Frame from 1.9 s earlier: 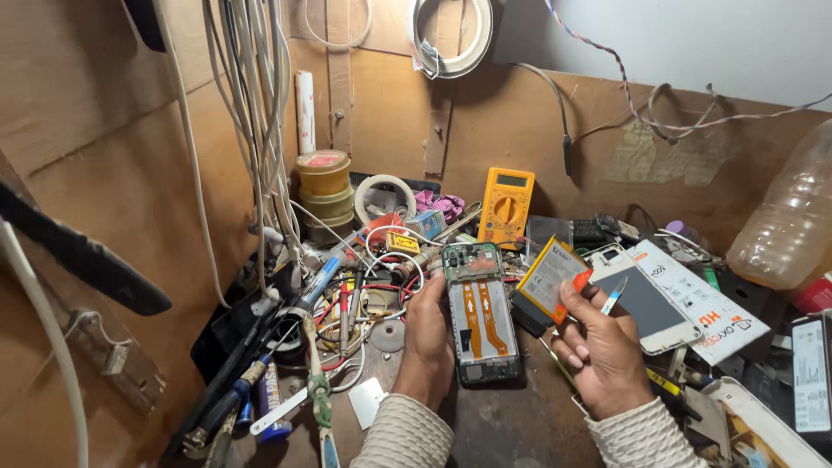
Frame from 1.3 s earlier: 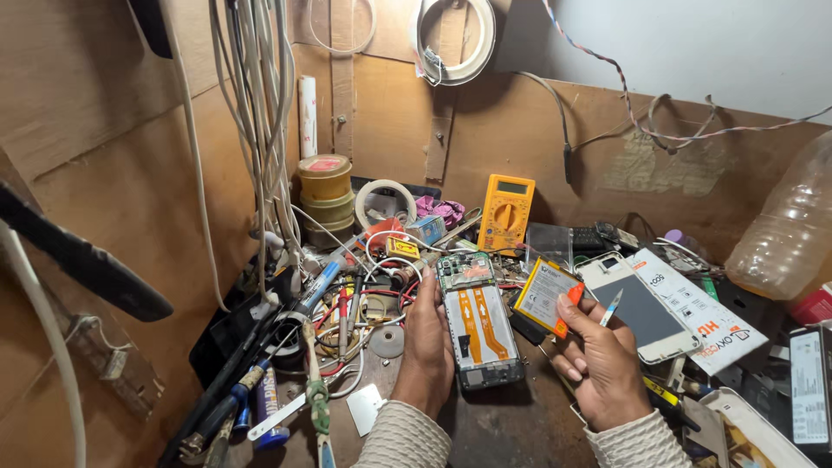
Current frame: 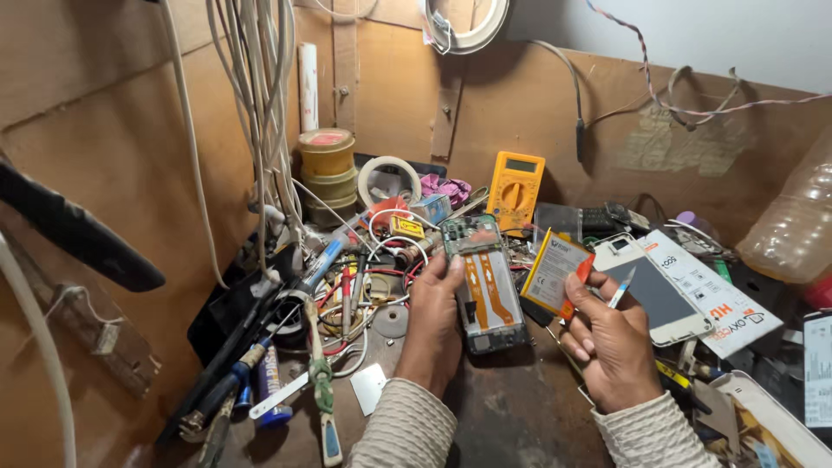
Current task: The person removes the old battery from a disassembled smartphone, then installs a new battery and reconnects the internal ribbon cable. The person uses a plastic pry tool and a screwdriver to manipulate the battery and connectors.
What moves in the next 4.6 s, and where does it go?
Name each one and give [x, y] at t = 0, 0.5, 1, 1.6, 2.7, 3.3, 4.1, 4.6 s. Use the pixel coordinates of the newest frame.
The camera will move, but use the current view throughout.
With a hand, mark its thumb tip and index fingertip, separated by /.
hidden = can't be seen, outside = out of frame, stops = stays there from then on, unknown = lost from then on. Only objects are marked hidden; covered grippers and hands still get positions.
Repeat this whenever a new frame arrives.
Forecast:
yellow and orange phone battery: [556, 274] [556, 275] [557, 277] [558, 277] [559, 281] [557, 280] [556, 272] [513, 288]
thin metal pry tool: [620, 289] [621, 289] [620, 290] [623, 290] [623, 292] [622, 290] [619, 294] [576, 293]
left hand: [458, 260]/[472, 245] [450, 263]/[466, 251] [446, 261]/[459, 244] [450, 260]/[466, 243] [442, 256]/[471, 251] [424, 250]/[476, 244] [452, 258]/[480, 256] [464, 268]/[487, 262]
right hand: [578, 280]/[577, 278] [576, 281]/[576, 280] [575, 281]/[580, 281] [580, 281]/[579, 279] [576, 283]/[578, 284] [575, 284]/[576, 281] [567, 279]/[578, 262] [522, 285]/[535, 248]

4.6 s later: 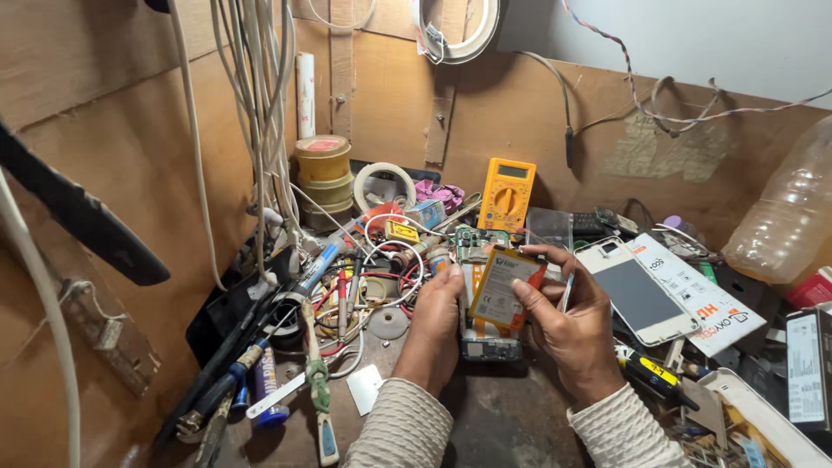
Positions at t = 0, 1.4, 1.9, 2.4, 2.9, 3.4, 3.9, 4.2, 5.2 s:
opened smartphone body: [489, 296] [494, 299] [493, 300] [493, 301] [483, 294] [485, 296] [485, 296] [487, 295] [494, 317]
yellow and orange phone battery: [506, 289] [498, 306] [496, 307] [493, 306] [484, 294] [486, 300] [486, 302] [488, 302] [495, 323]
thin metal pry tool: [567, 292] [560, 297] [558, 290] [554, 296] [562, 284] [569, 273] [576, 261] [582, 275] [554, 282]
left hand: [459, 270]/[480, 264] [463, 271]/[487, 272] [464, 273]/[487, 270] [475, 266]/[494, 270] [479, 282]/[483, 267] [476, 282]/[482, 266] [477, 281]/[482, 271] [482, 281]/[483, 270] [492, 295]/[482, 267]
right hand: [515, 285]/[527, 249] [513, 300]/[523, 270] [508, 303]/[523, 271] [499, 309]/[525, 268] [511, 352]/[475, 316] outside [560, 247]/[543, 255] [547, 267]/[537, 274] [510, 278]/[508, 286]

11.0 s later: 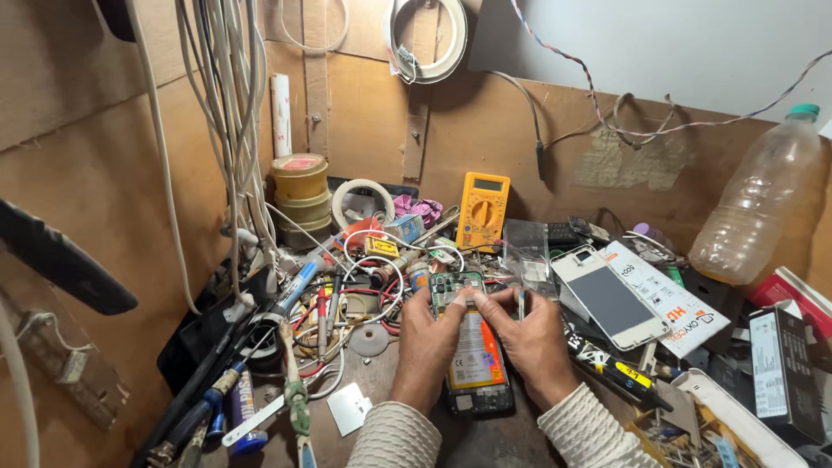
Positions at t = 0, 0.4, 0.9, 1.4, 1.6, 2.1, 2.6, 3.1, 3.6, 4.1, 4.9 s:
opened smartphone body: [472, 343] [472, 346] [472, 345] [470, 346] [470, 347] [471, 346] [455, 350] [450, 362] [445, 371] stops
yellow and orange phone battery: [473, 350] [474, 353] [473, 351] [472, 351] [472, 352] [472, 353] [455, 356] [449, 369] [443, 375] stops
thin metal pry tool: [521, 302] [525, 301] [528, 299] [531, 300] [531, 300] [531, 301] [566, 288] [601, 318] [564, 303] [533, 290] [569, 278]
left hand: [464, 298]/[460, 296] [470, 297]/[467, 299] [468, 298]/[466, 300] [465, 299]/[463, 295] [466, 302]/[467, 297] [470, 299]/[471, 298] [462, 301]/[462, 287] [462, 320]/[466, 311] [461, 325]/[463, 320] [448, 324]/[456, 319] [440, 317]/[456, 320]
right hand: [478, 298]/[480, 307] [483, 300]/[486, 312] [487, 303]/[486, 309] [489, 303]/[487, 310] [489, 305]/[489, 311] [485, 302]/[488, 314] [523, 282]/[520, 288] [563, 314]/[562, 326] [568, 324]/[577, 333] [504, 317]/[535, 287] [532, 294]/[533, 285]

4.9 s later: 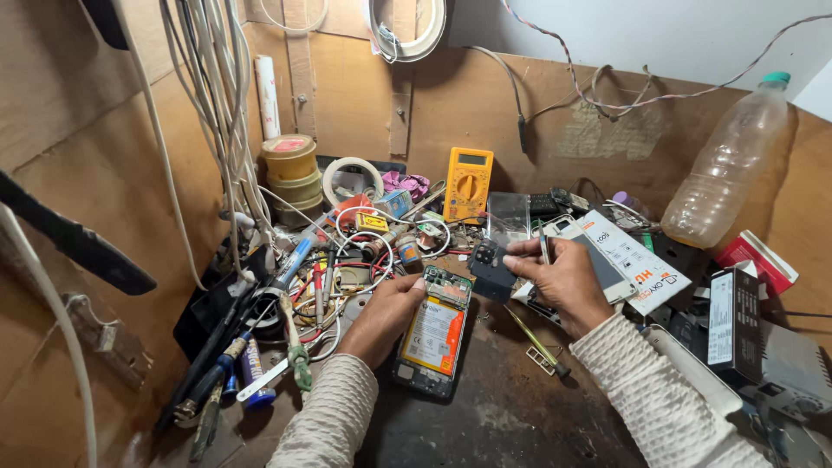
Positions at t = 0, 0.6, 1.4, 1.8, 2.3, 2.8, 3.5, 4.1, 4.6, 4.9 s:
thin metal pry tool: [543, 247] [506, 264] [492, 263] [485, 264] [495, 261] [490, 263] [495, 269] [501, 273] [497, 280] [495, 280]
black plastic motherboard cover: [493, 270] [452, 291] [445, 292] [446, 291] [445, 291] [444, 292] [447, 293] [445, 295] stops
left hand: [426, 286]/[442, 288] [404, 259]/[436, 277] [406, 259]/[439, 277] [407, 261]/[439, 281] [407, 261]/[442, 277] [408, 263]/[435, 283] [427, 277]/[440, 294] stops
right hand: [510, 263]/[511, 254] [472, 281]/[473, 273] [463, 281]/[463, 274] [459, 279]/[461, 273] [461, 272]/[465, 270] [456, 277]/[463, 273] [460, 277]/[465, 277] [464, 278]/[470, 286] [460, 282]/[466, 292] [462, 282]/[467, 293]

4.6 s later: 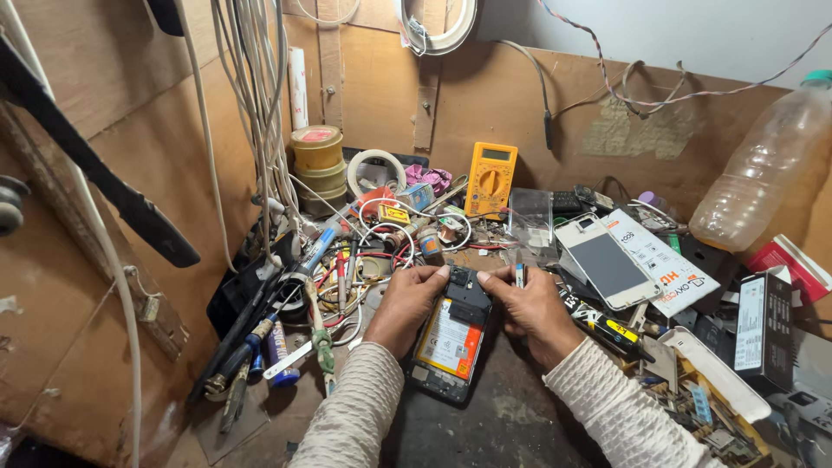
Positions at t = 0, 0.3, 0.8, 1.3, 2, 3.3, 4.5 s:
left hand: [449, 268]/[460, 282] [448, 265]/[458, 285] [430, 258]/[458, 283] [435, 263]/[453, 282] [444, 266]/[456, 275] [460, 291]/[462, 278] [460, 290]/[463, 277]
right hand: [482, 275]/[487, 285] [483, 275]/[488, 287] [458, 287]/[476, 256] [459, 296]/[470, 268] [474, 276]/[476, 278] [496, 272]/[492, 286] [494, 270]/[491, 278]

